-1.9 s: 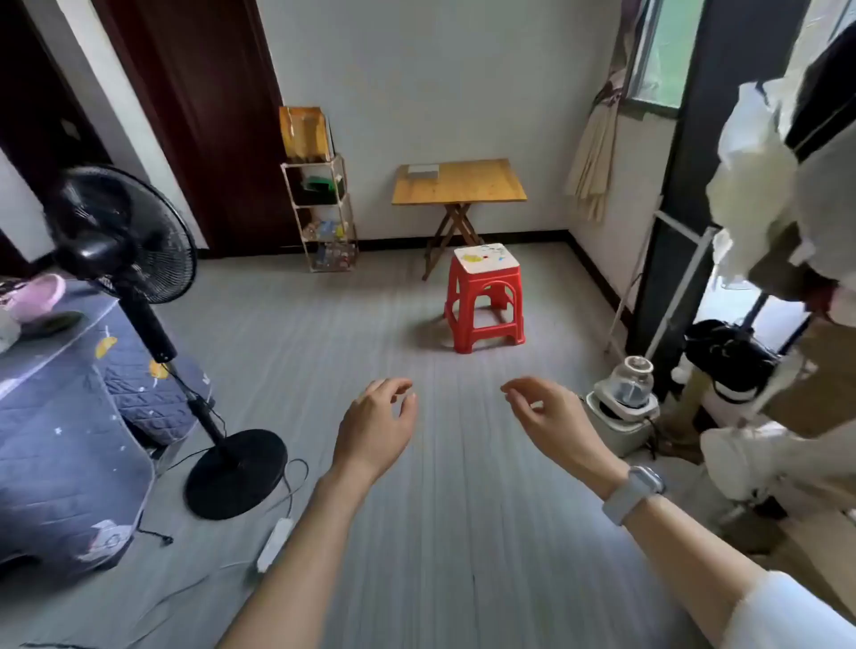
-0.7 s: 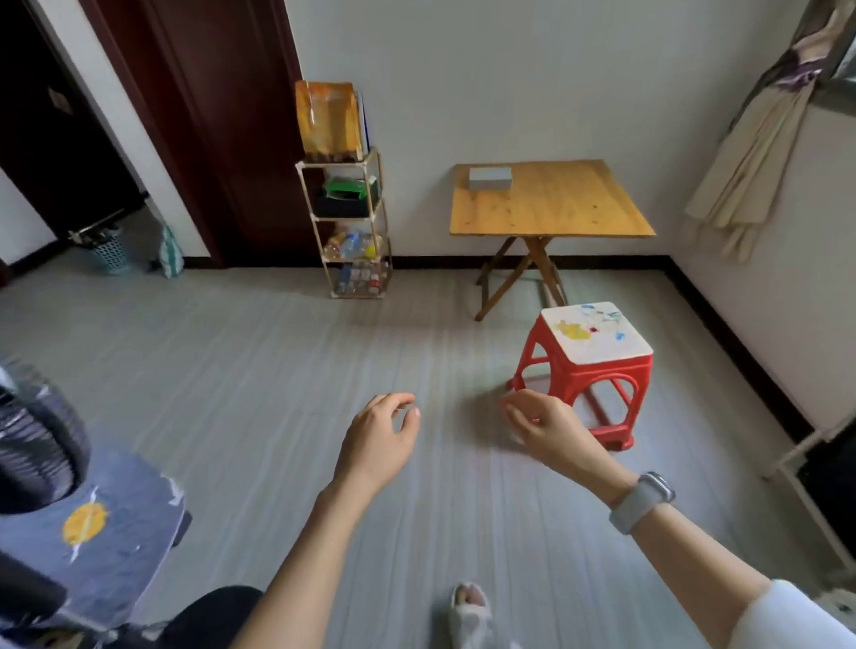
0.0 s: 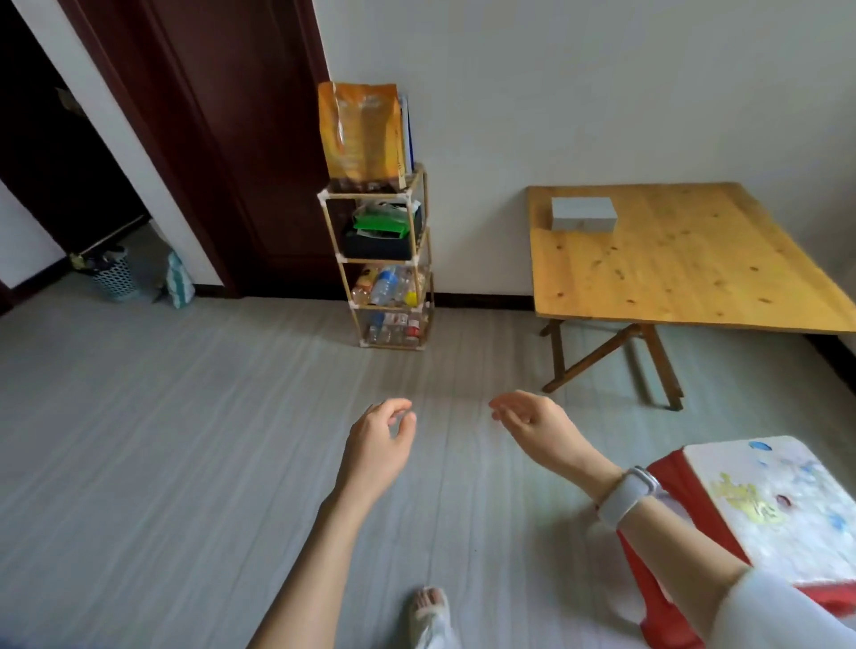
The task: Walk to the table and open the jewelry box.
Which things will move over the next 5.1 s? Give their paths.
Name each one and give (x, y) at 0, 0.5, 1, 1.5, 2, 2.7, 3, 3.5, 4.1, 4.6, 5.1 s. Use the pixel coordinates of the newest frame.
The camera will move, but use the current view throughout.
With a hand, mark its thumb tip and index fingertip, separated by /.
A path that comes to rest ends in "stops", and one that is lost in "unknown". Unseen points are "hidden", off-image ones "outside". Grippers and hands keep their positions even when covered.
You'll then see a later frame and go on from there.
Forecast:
gray jewelry box: (583, 213) (583, 213) (583, 213) (583, 213) (583, 213) (583, 213) (583, 213) (583, 213) (598, 227) (626, 254) (628, 253)
left hand: (410, 421)/(412, 411) (463, 262)/(466, 262) (574, 211)/(577, 214) (721, 238)/(724, 245) (727, 231)/(727, 236) (670, 255)/(667, 252) (646, 237)/(645, 235) (574, 222)/(557, 216) (586, 243)/(566, 239) (617, 278)/(595, 265) (616, 279)/(596, 262)
right hand: (504, 412)/(490, 409) (518, 263)/(511, 267) (613, 219)/(605, 223) (749, 258)/(739, 263) (765, 239)/(754, 246) (704, 255)/(693, 256) (690, 244)/(678, 244) (620, 218)/(619, 207) (627, 234)/(626, 219) (646, 278)/(645, 259) (647, 254)/(643, 257)

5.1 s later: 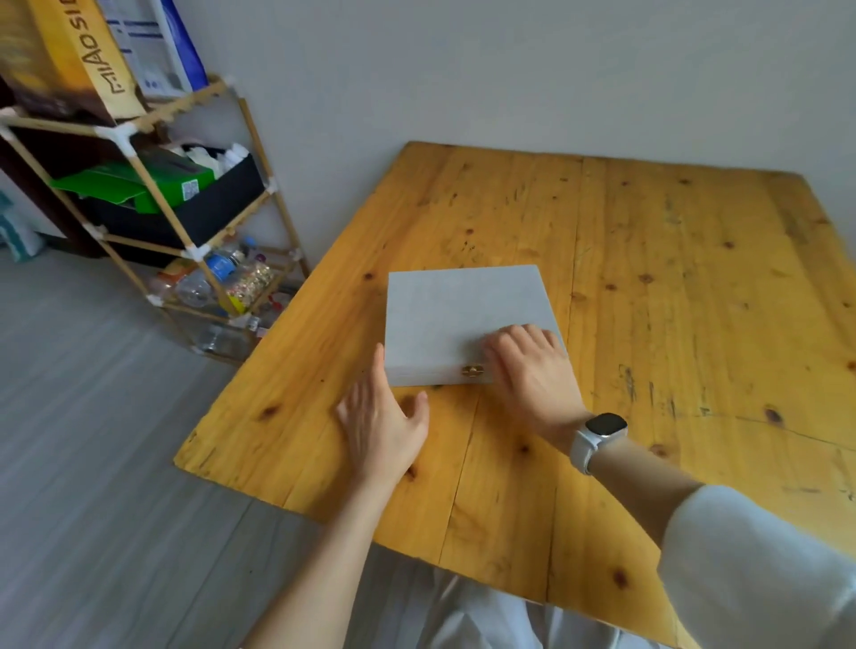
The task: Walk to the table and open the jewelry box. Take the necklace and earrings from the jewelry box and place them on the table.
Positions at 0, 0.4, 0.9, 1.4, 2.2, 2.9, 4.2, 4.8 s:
gray jewelry box: (468, 324) (471, 323) (469, 278) stops
thin silver necklace with small charm: hidden hidden (406, 201) (406, 201) (389, 208) (479, 368) (445, 478) (412, 422)
left hand: (419, 389)/(374, 340) (419, 365)/(376, 328) (402, 196)/(373, 168) (387, 189)/(375, 164) (384, 195)/(384, 171) (460, 384)/(474, 394) (401, 427)/(411, 415) (378, 439)/(382, 433)
right hand: (491, 346)/(492, 345) (554, 338)/(566, 308) (539, 190)/(551, 146) (444, 188)/(442, 183) (413, 141)/(418, 145) (509, 311)/(513, 315) (490, 455)/(475, 448) (450, 407)/(448, 410)

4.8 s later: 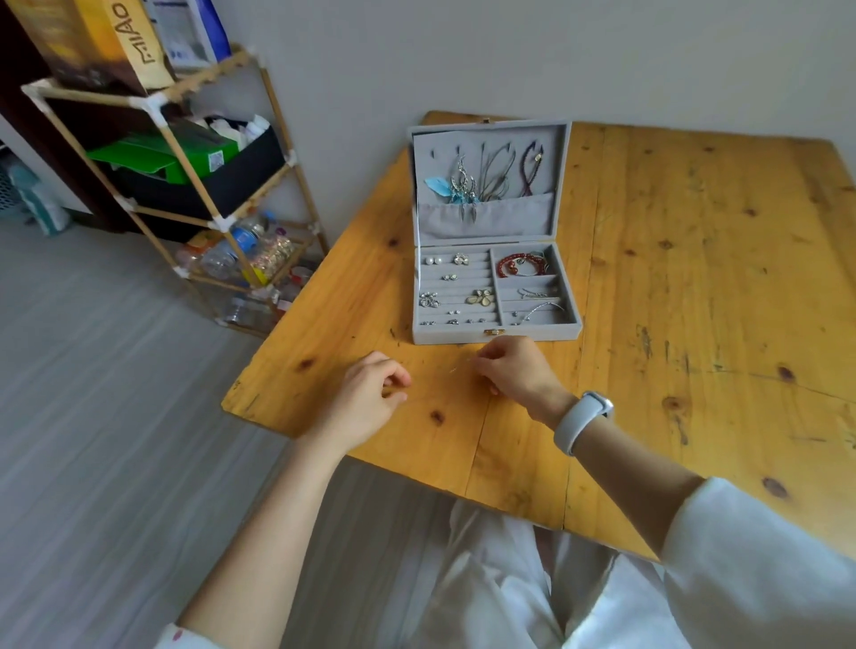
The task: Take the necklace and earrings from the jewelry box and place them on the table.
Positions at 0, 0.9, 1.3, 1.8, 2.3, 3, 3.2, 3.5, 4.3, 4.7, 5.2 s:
blue feather jewelry piece: (453, 187) (453, 187) (453, 187) (447, 190) (479, 217) (499, 395) (485, 411) (481, 409) (469, 399) stops
silver chain necklace with round pendant: (481, 171) (481, 171) (481, 171) (481, 171) (481, 171) (481, 171) (481, 171) (481, 171) (506, 163) (502, 168) (488, 167)
left hand: (406, 389)/(410, 384) (384, 355)/(388, 341) (417, 199)/(404, 154) (427, 184)/(407, 127) (447, 217)/(448, 175) (506, 391)/(515, 388) (481, 403)/(488, 404) (473, 399)/(459, 372) (451, 180)/(445, 121) (448, 191)/(447, 133) (445, 190)/(447, 131)
right hand: (473, 361)/(472, 364) (493, 350)/(494, 350) (470, 183)/(473, 180) (463, 158)/(465, 166) (489, 185)/(493, 190) (521, 361)/(515, 358) (513, 385)/(508, 390) (511, 360)/(503, 350) (512, 154)/(522, 160) (498, 152)/(502, 155) (498, 155)/(502, 160)

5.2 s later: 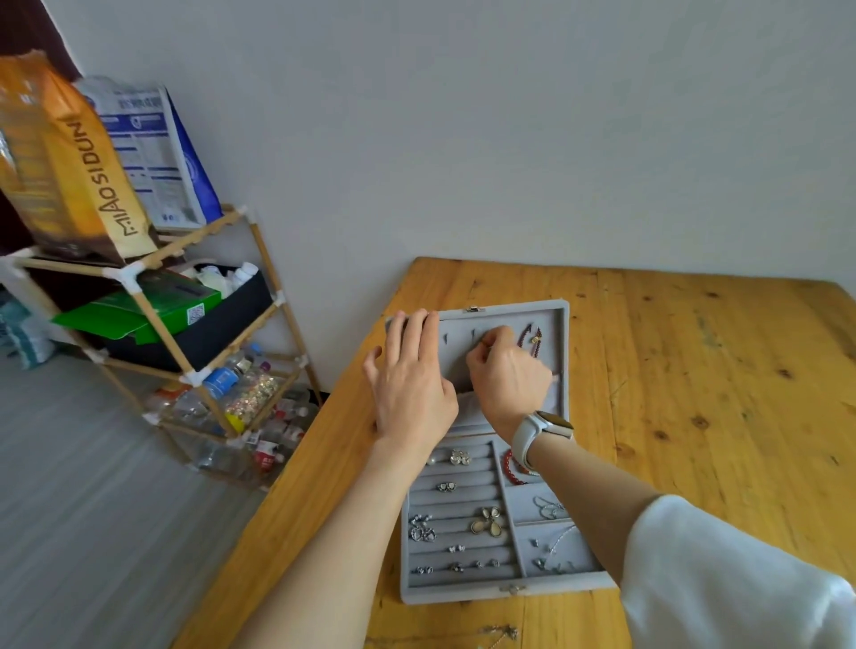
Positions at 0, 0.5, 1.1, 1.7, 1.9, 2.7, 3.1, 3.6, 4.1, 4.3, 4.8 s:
silver chain necklace with round pendant: (481, 345) (491, 339) (621, 409) outside outside outside outside outside stops
gray-brown cord necklace with pale pendant: (496, 356) (496, 356) (496, 356) (496, 356) (496, 356) (496, 356) (496, 356) (496, 356) (503, 346) (518, 342) (576, 308)
left hand: (433, 383)/(432, 318) (440, 387)/(432, 319) (652, 457)/(664, 426) outside outside outside outside (493, 447)/(489, 397) (445, 377)/(440, 316) (449, 369)/(442, 308) (562, 388)/(529, 306)
right hand: (492, 338)/(497, 339) (492, 265)/(497, 263) (685, 338)/(699, 358) (758, 620)/(780, 647) (676, 602)/(688, 603) (639, 616)/(608, 595) outside/(598, 632) (574, 414)/(549, 391) (514, 327)/(516, 334) (521, 281)/(520, 289) (640, 180)/(647, 202)

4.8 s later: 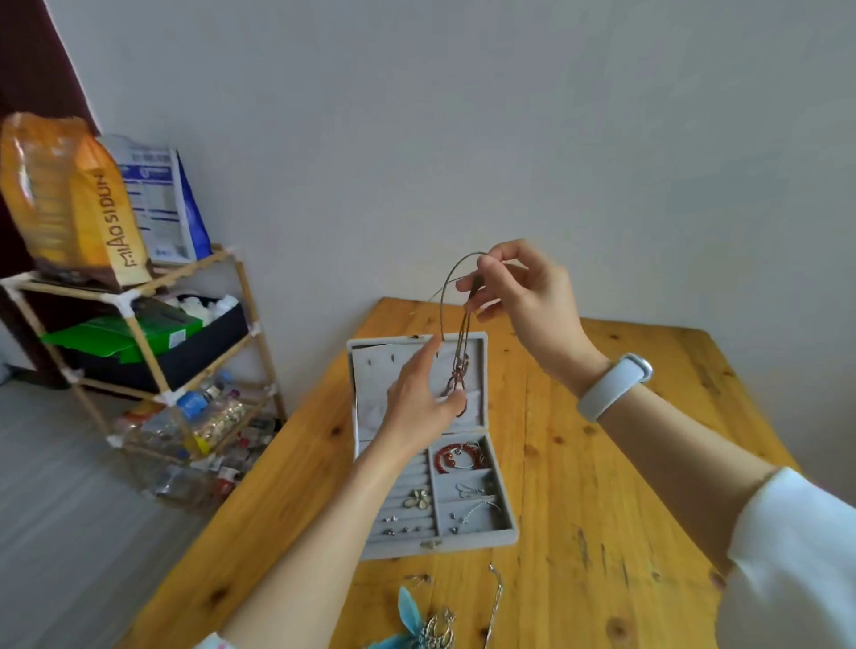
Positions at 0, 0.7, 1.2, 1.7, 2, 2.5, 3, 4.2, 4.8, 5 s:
gray-brown cord necklace with pale pendant: (461, 328) (597, 537) (552, 635) (531, 624) (532, 602) stops
dark red cord necklace: (460, 380) (460, 380) (460, 380) (460, 380) (460, 380) (463, 376) (479, 382) outside outside outside
left hand: (463, 386)/(445, 331) (566, 616)/(584, 620) outside outside (505, 607)/(503, 568) (416, 368)/(411, 323) (421, 374)/(412, 322) outside outside outside
right hand: (483, 257)/(483, 268) (638, 453)/(641, 463) (586, 548)/(564, 527) (547, 599)/(531, 547) (536, 512)/(517, 496) (470, 355)/(478, 362) (459, 307)/(463, 314) (660, 575)/(654, 571) (608, 614)/(591, 558) (594, 594)/(577, 552)

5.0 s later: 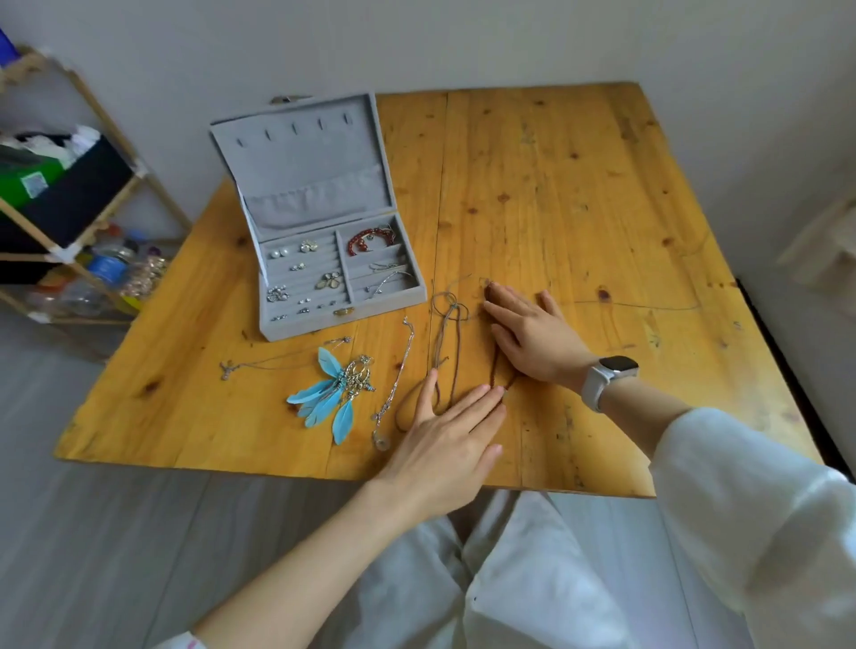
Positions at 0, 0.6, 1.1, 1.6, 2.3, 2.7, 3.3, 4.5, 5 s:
dark red cord necklace: (500, 371) (507, 352) stops
pearl stud earring: (274, 254) (274, 254) (276, 257) (296, 234) (476, 221) (475, 221) hidden (453, 212) hidden
pearl stud earring: (284, 252) (284, 252) (279, 249) (384, 206) (489, 221) (483, 220) hidden (461, 214) hidden
small flower cluster earring: (305, 248) (305, 248) (305, 248) (305, 248) (305, 248) (305, 248) (305, 248) (318, 257) (403, 229)
small flower cluster earring: (313, 246) (313, 246) (313, 246) (313, 246) (313, 246) (313, 246) (313, 246) (338, 231) (460, 214)
left hand: (497, 440)/(498, 411) (285, 273)/(292, 266) (272, 273)/(270, 258) (293, 237)/(290, 234) (477, 215)/(477, 210) (475, 221)/(475, 208) (359, 259)/(362, 243) (316, 250)/(315, 228) (400, 223)/(405, 223)
right hand: (493, 323)/(482, 297) (361, 244)/(349, 241) (289, 257)/(291, 253) (386, 215)/(378, 206) (493, 220)/(494, 220) (487, 220)/(483, 213) (432, 220)/(422, 211) (344, 231)/(342, 231) (463, 217)/(460, 214)

